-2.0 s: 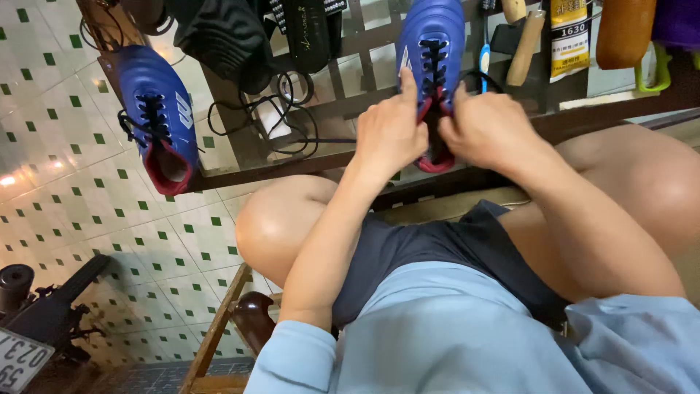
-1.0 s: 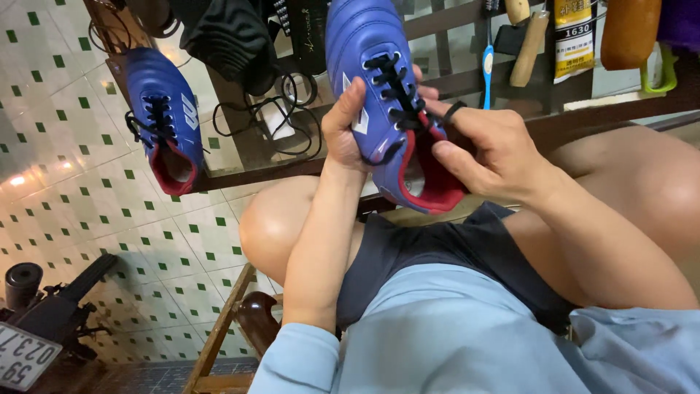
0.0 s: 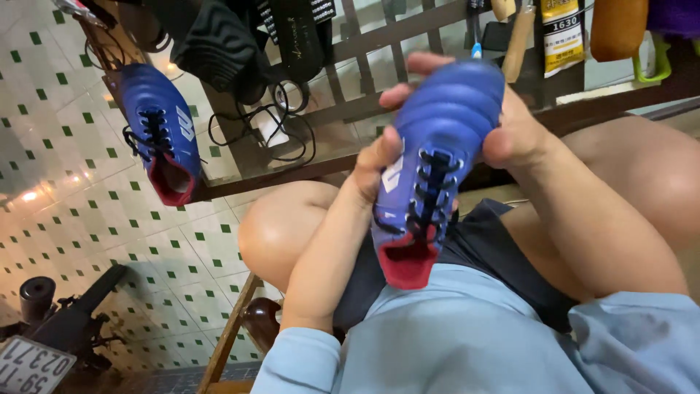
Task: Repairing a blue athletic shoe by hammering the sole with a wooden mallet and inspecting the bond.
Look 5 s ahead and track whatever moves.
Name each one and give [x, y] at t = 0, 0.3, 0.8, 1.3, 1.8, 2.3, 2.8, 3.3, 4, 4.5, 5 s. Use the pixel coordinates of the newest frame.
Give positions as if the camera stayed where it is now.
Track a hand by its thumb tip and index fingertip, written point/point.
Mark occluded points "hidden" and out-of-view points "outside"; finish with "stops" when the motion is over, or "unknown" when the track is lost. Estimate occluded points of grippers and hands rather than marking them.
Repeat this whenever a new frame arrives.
blue athletic shoe with red lining: [435, 164] [442, 169] [459, 154] [452, 142] [446, 136] [429, 130] [434, 131] [430, 135] [430, 134] [470, 111] [503, 87]
left hand: [389, 134]/[414, 87] [391, 120]/[435, 92] [427, 160]/[457, 137] [450, 165]/[450, 120] [440, 166]/[440, 130] [423, 129]/[426, 120] [416, 115]/[430, 116] [370, 103]/[439, 79] [453, 173]/[418, 87] [455, 206]/[419, 87] [399, 242]/[377, 216]
right hand: [499, 150]/[412, 59] [487, 143]/[435, 80] [490, 111]/[438, 54] [471, 104]/[459, 73] [439, 87]/[472, 51] [441, 66]/[441, 47] [456, 42]/[443, 44] [463, 46]/[436, 47] [421, 128]/[441, 15] [512, 48]/[495, 6] [623, 4]/outside

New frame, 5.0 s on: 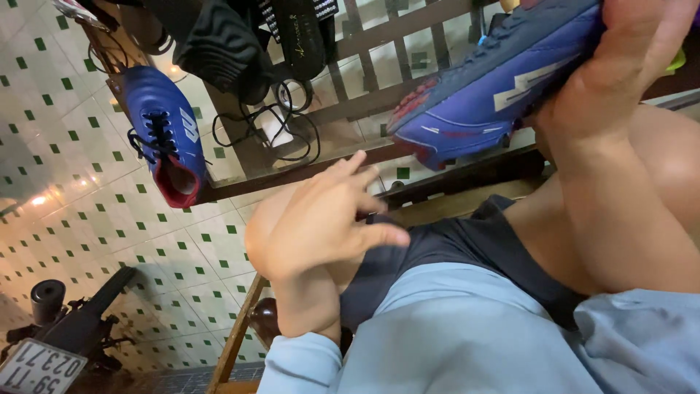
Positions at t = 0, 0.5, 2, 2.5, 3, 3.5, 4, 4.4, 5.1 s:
blue athletic shoe with red lining: [509, 85] [450, 138] [400, 137] [404, 152] [406, 159] [403, 151] [392, 135] [376, 128] [385, 151]
wooden mallet: [622, 24] [622, 24] hidden hidden [552, 65] [496, 27] [570, 2] [538, 54] [458, 38]
left hand: [405, 244]/[382, 218] [452, 214]/[419, 86] [359, 135]/[414, 104] [392, 164]/[408, 98] [371, 163]/[409, 102] [360, 119]/[411, 108] [361, 124]/[386, 87] [356, 134]/[365, 88] [304, 118]/[388, 96]
right hand: outside [515, 41]/[482, 16] unknown

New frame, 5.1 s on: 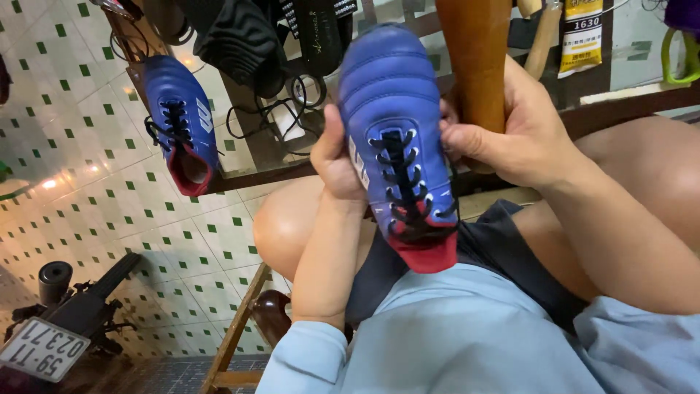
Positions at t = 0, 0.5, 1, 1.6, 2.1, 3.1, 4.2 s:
blue athletic shoe with red lining: [398, 148] [387, 152] [405, 151] [407, 150] [410, 145] [385, 129] [395, 142]
wooden mallet: [477, 38] [445, 51] [455, 50] [462, 46] [450, 49] [398, 59] [391, 63]
left hand: [320, 111]/[404, 93] [347, 101]/[398, 87] [356, 89]/[380, 81] [402, 144]/[407, 92] [412, 153]/[399, 78] [399, 103]/[345, 63] [406, 140]/[395, 89]
right hand: [447, 137]/[454, 81] [424, 159]/[426, 91] [430, 160]/[435, 64] [435, 141]/[438, 68] [431, 141]/[452, 73] [456, 108]/[457, 69] [435, 143]/[445, 91]

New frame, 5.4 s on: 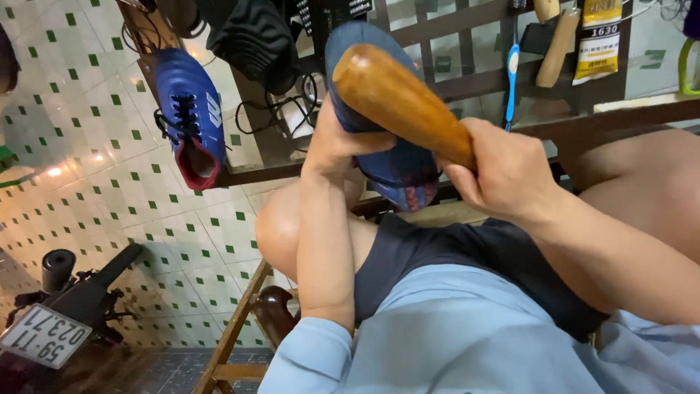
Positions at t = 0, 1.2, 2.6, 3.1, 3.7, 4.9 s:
blue athletic shoe with red lining: [383, 126] [455, 113] [451, 116] [454, 117] [449, 118] [443, 114]
wooden mallet: [407, 104] [562, 32] [547, 44] [550, 44] [541, 45] [532, 46]
left hand: [403, 141]/[381, 72] [17, 22]/outside [89, 79]/[92, 61] [47, 48]/[59, 15] [47, 51]/[44, 22] [102, 21]/[73, 8]
right hand: [448, 159]/[459, 124] [477, 149]/[502, 71] [468, 144]/[496, 71] [471, 144]/[502, 55] [464, 142]/[490, 65] [457, 138]/[487, 64]

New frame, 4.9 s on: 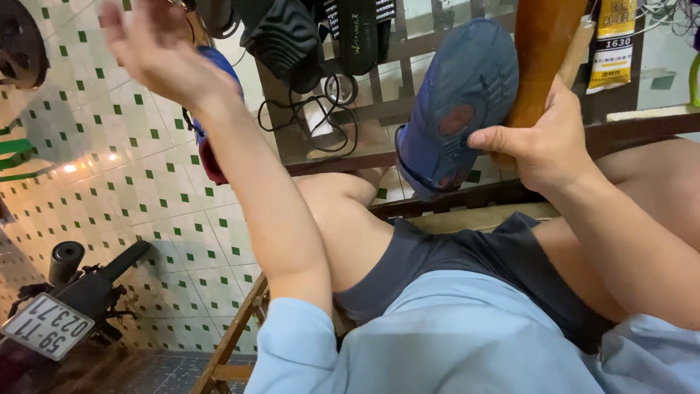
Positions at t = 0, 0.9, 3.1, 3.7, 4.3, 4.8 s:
blue athletic shoe with red lining: [455, 112] [426, 128] [398, 135] stops
wooden mallet: [541, 49] [494, 68] [426, 99] [426, 104] [596, 112] [420, 108]
left hand: [147, 14]/[122, 2] [411, 145]/[425, 84] [399, 152]/[378, 56] [405, 155]/[387, 70] [391, 147]/[381, 59] [399, 136]/[374, 44]
right hand: [468, 134]/[498, 67] [522, 131]/[536, 96] [473, 156]/[484, 128] [473, 158]/[483, 119] [496, 146]/[508, 162] [474, 158]/[475, 129]

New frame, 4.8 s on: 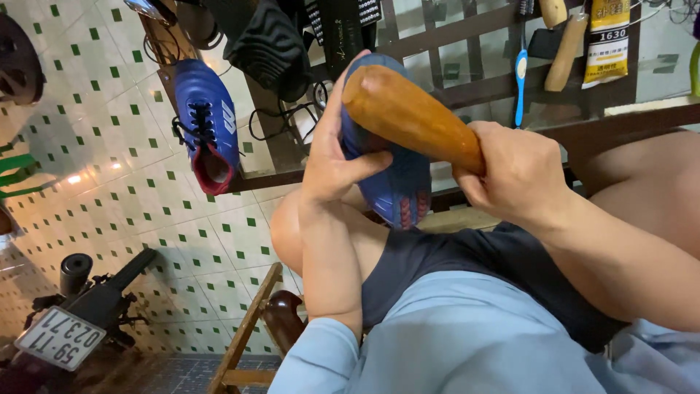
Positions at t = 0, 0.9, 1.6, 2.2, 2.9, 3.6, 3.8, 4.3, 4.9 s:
blue athletic shoe with red lining: [388, 148] [399, 146] [433, 130] [425, 134] [417, 114] [423, 148] [414, 149] [411, 139] [429, 153]
wooden mallet: [416, 116] [431, 109] [506, 74] [460, 93] [594, 99] [460, 89] [540, 74] [524, 112] [436, 110]
left hand: [393, 151]/[363, 57] [402, 145]/[374, 45] [438, 127]/[398, 13] [431, 133]/[403, 17] [424, 130]/[385, 14] [365, 79]/[425, 44] [327, 87]/[425, 31] [339, 97]/[419, 26] [347, 127]/[429, 36]
right hand: [473, 165]/[473, 135] [485, 161]/[483, 125] [535, 145]/[555, 105] [526, 147]/[538, 122] [526, 145]/[543, 130] [488, 163]/[506, 127] [502, 145]/[539, 134] [513, 160]/[538, 154] [483, 170]/[499, 131]

